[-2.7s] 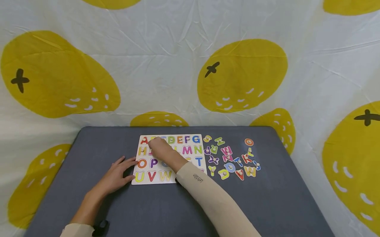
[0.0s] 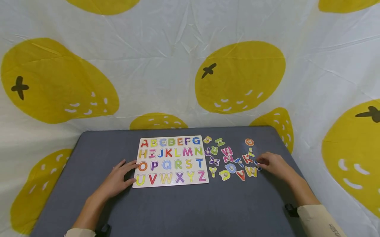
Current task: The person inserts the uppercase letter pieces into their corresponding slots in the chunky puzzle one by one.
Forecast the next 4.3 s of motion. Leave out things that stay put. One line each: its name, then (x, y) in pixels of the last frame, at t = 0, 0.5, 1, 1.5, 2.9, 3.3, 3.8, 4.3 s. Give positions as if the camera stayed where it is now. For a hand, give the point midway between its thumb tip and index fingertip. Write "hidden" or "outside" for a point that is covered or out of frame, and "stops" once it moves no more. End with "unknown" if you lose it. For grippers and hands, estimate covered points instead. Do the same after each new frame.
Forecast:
blue letter J piece: (258, 165) (258, 165) (256, 161) (241, 155) (170, 151) (161, 154) stops
right hand: (262, 164) (262, 166) (261, 161) (246, 157) (174, 150) (164, 152) stops

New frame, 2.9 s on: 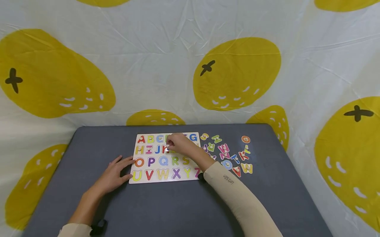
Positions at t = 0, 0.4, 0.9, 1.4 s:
blue letter J piece: (167, 147) (158, 150) stops
right hand: (171, 147) (161, 149) stops

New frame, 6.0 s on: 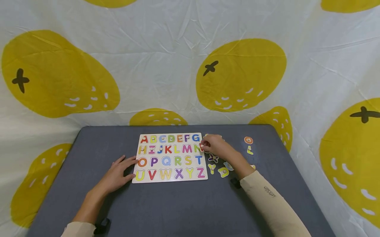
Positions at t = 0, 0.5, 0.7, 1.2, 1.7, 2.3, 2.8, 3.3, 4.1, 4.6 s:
red letter K piece: (202, 147) (179, 149) (172, 149) (168, 149) stops
right hand: (205, 147) (180, 149) (174, 149) (169, 150) (169, 149) (173, 148) (194, 140) (230, 145) (254, 149) (254, 149)

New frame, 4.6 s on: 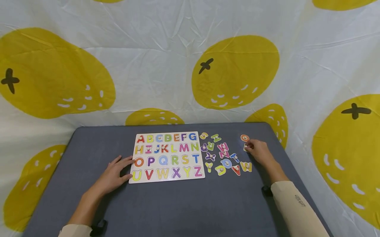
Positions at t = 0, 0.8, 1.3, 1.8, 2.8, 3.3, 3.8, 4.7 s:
yellow-green letter L piece: (246, 147) (229, 141) (204, 141) (180, 146) (173, 148) stops
right hand: (250, 148) (233, 141) (208, 141) (182, 146) (175, 149) (175, 146) (199, 140) (228, 149)

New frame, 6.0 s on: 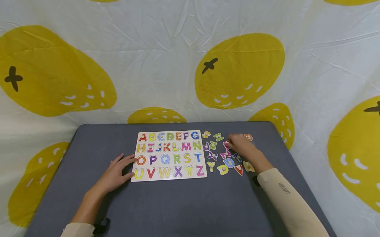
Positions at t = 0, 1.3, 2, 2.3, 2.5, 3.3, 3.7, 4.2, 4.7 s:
pink letter M piece: (227, 145) (205, 141) (186, 146) stops
right hand: (231, 145) (209, 141) (190, 145) (189, 145) (189, 145) (189, 144) (207, 140) (223, 143) (224, 137)

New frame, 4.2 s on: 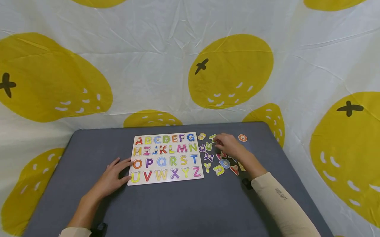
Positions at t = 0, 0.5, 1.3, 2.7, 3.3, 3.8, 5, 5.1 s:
green letter N piece: (213, 138) (213, 138) (214, 138) (208, 140) (193, 146) stops
right hand: (219, 144) (219, 138) (218, 139) (213, 141) (199, 146) (196, 148) (197, 147) (199, 146)

